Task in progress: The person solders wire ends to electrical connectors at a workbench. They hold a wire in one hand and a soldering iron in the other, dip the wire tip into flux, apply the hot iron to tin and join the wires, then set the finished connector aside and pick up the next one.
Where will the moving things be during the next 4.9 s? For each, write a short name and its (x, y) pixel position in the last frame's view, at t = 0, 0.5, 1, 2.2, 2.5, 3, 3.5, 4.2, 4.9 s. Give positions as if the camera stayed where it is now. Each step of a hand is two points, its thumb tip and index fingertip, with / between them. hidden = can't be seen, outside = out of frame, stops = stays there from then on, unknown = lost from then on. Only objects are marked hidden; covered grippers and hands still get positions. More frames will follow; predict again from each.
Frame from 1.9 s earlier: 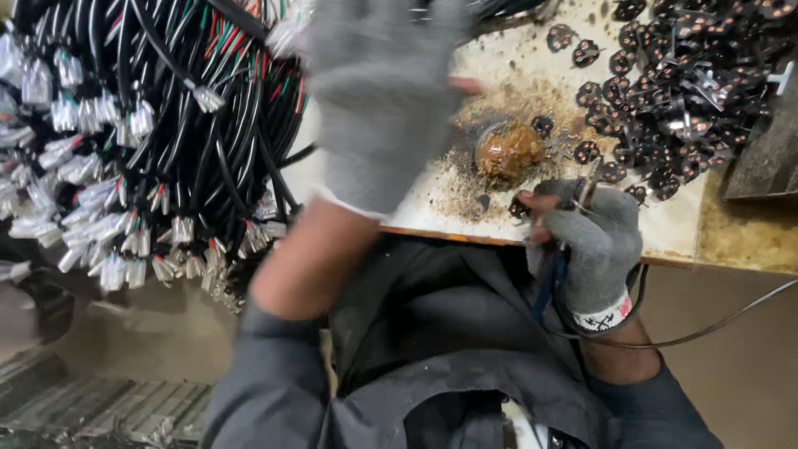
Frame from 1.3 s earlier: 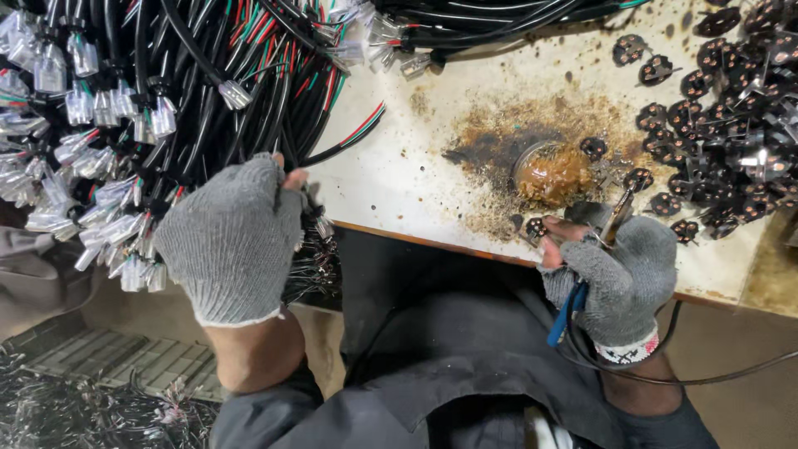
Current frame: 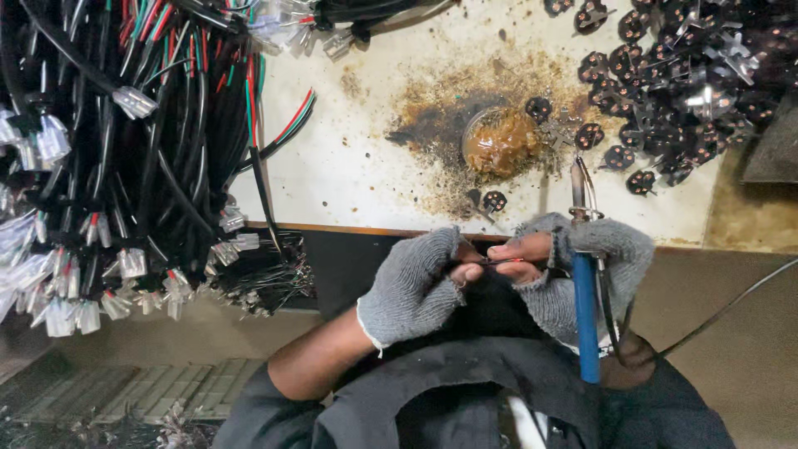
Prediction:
blue-handled soldering iron: (582, 262) (591, 269) (573, 242) (590, 235) (584, 237) (584, 235) (576, 230) (592, 219) (608, 236)
black cable with red and green leads: (418, 256) (420, 279) (425, 264) (423, 237) (422, 236) (419, 235) (414, 235) (424, 233) (412, 238)
black cable with red and green leads: (258, 175) (258, 175) (258, 175) (258, 175) (258, 175) (266, 170) (119, 92) (265, 84) (265, 84)
left hand: (473, 271)/(467, 267) (475, 312)/(452, 288) (478, 265)/(481, 258) unknown
right hand: (506, 257)/(504, 249) (499, 281)/(505, 262) (495, 266)/(510, 245) (505, 238)/(544, 226) (505, 232)/(550, 220) (505, 236)/(577, 211) (504, 235)/(574, 209) (509, 235)/(526, 231) (525, 221)/(601, 203)

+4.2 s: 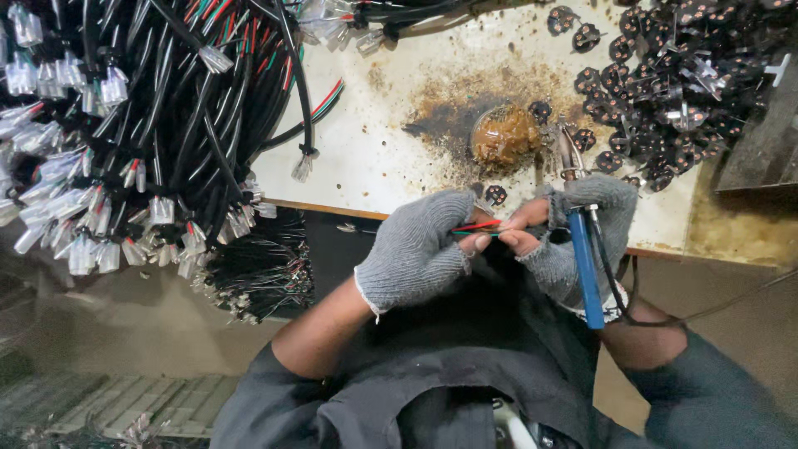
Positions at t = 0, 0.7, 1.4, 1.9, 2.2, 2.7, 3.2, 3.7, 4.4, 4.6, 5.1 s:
blue-handled soldering iron: (579, 222) (593, 235) (534, 231) (561, 261) (551, 276) (532, 282) (531, 278) (527, 284) (573, 237) (554, 226) (551, 220)
black cable with red and green leads: (424, 228) (413, 230) (396, 162) (404, 226) (405, 228) (407, 229) (408, 228) stops
round black connector with copper contacts: (495, 195) (495, 195) (488, 199) (484, 208) stops
left hand: (482, 245)/(482, 219) (470, 235)/(467, 213) (457, 170)/(432, 162) (472, 238)/(457, 221) (473, 241)/(461, 219) (472, 240)/(466, 214) (476, 237)/(467, 215) (475, 240)/(468, 213) (475, 236)/(466, 216) (474, 236)/(466, 217) (477, 291)/(484, 250)
right hand: (503, 235)/(518, 233) (519, 221)/(586, 205) (503, 222)/(499, 206) (513, 282)/(533, 240) (516, 282)/(529, 250) (511, 280)/(515, 272) (511, 288)/(509, 263) (520, 289)/(507, 268) (514, 232)/(544, 223) (497, 229)/(528, 202) (483, 233)/(509, 204)

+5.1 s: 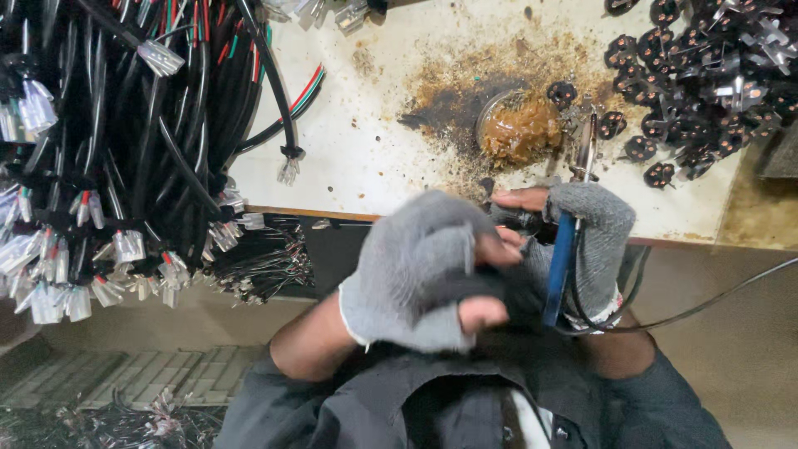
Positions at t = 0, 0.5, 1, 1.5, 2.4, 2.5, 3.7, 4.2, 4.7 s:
blue-handled soldering iron: (569, 218) (566, 217) (566, 222) (565, 220) (563, 224) (563, 224) (589, 251) (589, 252) (583, 253)
black cable with red and green leads: (411, 224) (409, 227) (406, 226) (405, 225) (406, 225) (401, 228) (421, 245) (426, 250) (421, 241)
round black connector with copper contacts: (499, 210) (495, 212) (495, 213) (495, 213) (493, 213) (491, 214) (496, 202) (515, 217) (511, 230)
left hand: (488, 314)/(496, 273) outside/(563, 439) (476, 303)/(471, 280) (477, 275)/(504, 253) (468, 252)/(451, 225) (463, 247)/(455, 225) (473, 255)/(468, 242) (489, 258)/(485, 242) (480, 275)/(472, 255)
right hand: (491, 232)/(520, 199) (484, 234)/(524, 205) (490, 237)/(512, 203) (492, 242)/(509, 199) (497, 230)/(525, 207) (495, 233)/(536, 207) (505, 263)/(520, 238) (508, 263)/(517, 254) (508, 247)/(520, 248)

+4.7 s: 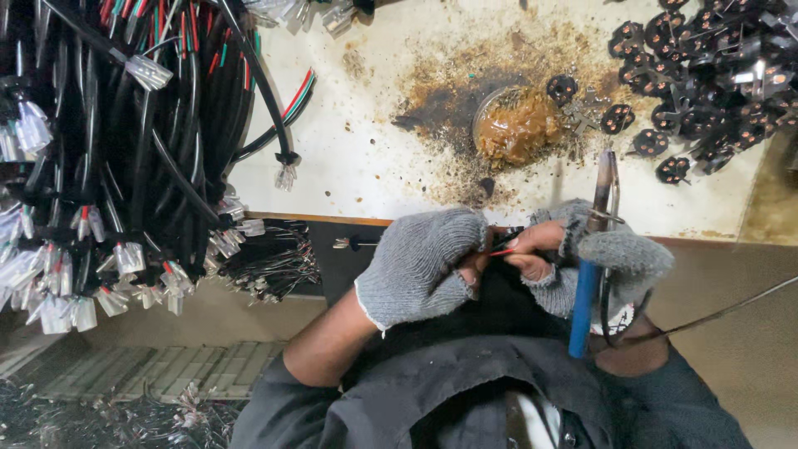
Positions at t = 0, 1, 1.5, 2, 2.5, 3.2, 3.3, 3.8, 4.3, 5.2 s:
blue-handled soldering iron: (591, 254) (588, 266) (601, 285) (598, 281) (634, 228) (606, 250) (600, 262) (560, 236) (559, 234) (577, 272)
black cable with red and green leads: (421, 244) (423, 274) (436, 276) (424, 270) (386, 169) (402, 245) (415, 252) (402, 238) (412, 233) (413, 229)
round black connector with copper contacts: (511, 233) (508, 228) (506, 225) (475, 214) (446, 75) (480, 202) (501, 225) (496, 208) (496, 199) (497, 200)
left hand: (482, 278)/(474, 258) (477, 280)/(472, 267) (484, 279)/(504, 260) (482, 265)/(468, 264) (457, 141)/(442, 135) (460, 249)/(444, 244) (474, 268)/(460, 262) (479, 241)/(471, 220) (487, 233)/(478, 205) (492, 225)/(482, 204)
right hand: (512, 249)/(525, 250) (507, 271)/(568, 244) (504, 284)/(517, 268) (507, 261)/(524, 249) (545, 207)/(556, 204) (513, 236)/(539, 209) (503, 248)/(528, 215) (509, 221)/(506, 193) (495, 222)/(511, 190) (522, 277)/(550, 238)

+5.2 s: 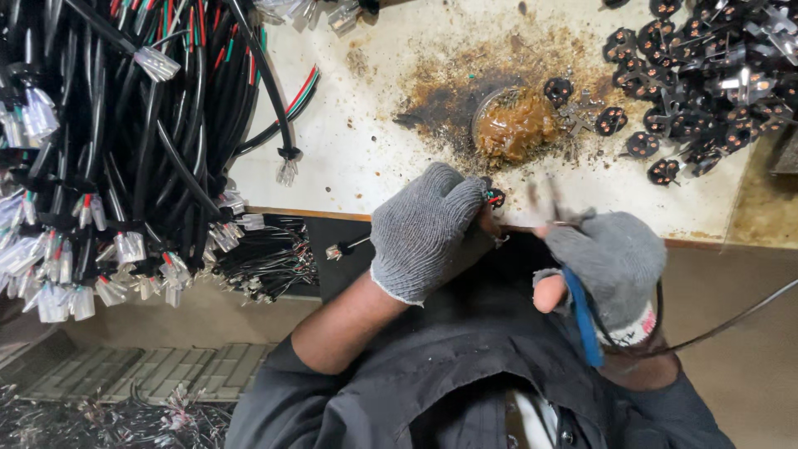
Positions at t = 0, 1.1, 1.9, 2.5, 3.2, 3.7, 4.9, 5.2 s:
blue-handled soldering iron: (571, 269) (548, 271) (546, 276) (637, 251) (679, 147) (577, 205) (623, 234) (573, 228)
black cable with red and green leads: (411, 226) (410, 224) (408, 225) (406, 225) (407, 225) (408, 225) (437, 237) (414, 35)
round black connector with copper contacts: (494, 198) (497, 197) (497, 197) (498, 197) (499, 197) (499, 196) (536, 193) hidden
round black connector with copper contacts: (610, 121) (610, 121) (610, 121) (610, 121) (611, 136) (537, 178) (534, 181) (529, 178)
left hand: (489, 223)/(480, 202) (493, 213)/(481, 202) (491, 217)/(481, 202) (492, 214)/(478, 204) (498, 221)/(478, 209) (492, 213)/(478, 204) (434, 255)/(442, 232) (535, 64)/outside
right hand: (518, 274)/(545, 236) (531, 268)/(528, 249) (524, 269)/(532, 254) (594, 243)/(626, 238) (610, 134)/(622, 143) (536, 191)/(554, 189) (551, 220)/(568, 188) (536, 192)/(534, 171)

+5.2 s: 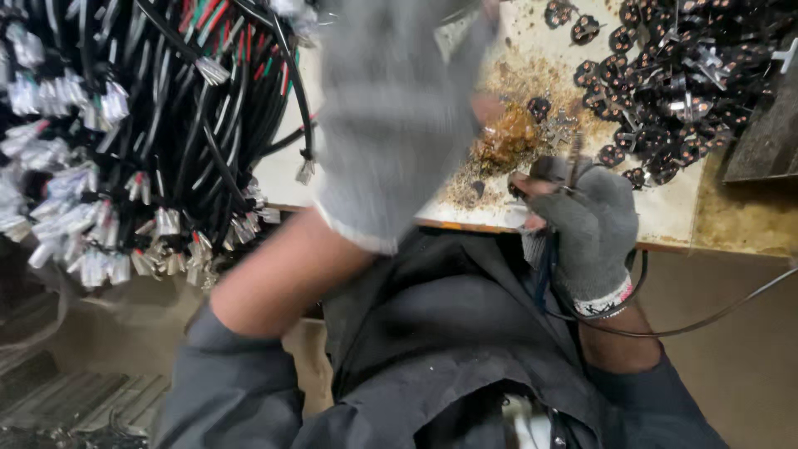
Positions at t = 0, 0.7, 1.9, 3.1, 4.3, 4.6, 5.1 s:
blue-handled soldering iron: (556, 231) (588, 244) (593, 245) (587, 245) (546, 232) (580, 246) (547, 286)
black cable with red and green leads: (295, 77) (276, 142) (449, 245) (431, 248) (384, 209) (408, 228) (407, 226)
round black connector with copper contacts: (517, 187) (507, 193) (507, 193) (507, 193) (495, 212) (486, 210) (486, 210)
left hand: (514, 75)/outside (290, 153)/(272, 110) (486, 272)/(494, 258) (480, 261)/(481, 245) (441, 196)/(427, 197) (480, 241)/(465, 223) (483, 245)/(469, 214)
right hand: (524, 199)/(521, 180) (522, 221)/(548, 219) (519, 247)/(525, 244) (514, 246)/(523, 241) (495, 226)/(515, 222) (512, 250)/(531, 221) (517, 286)/(529, 264)

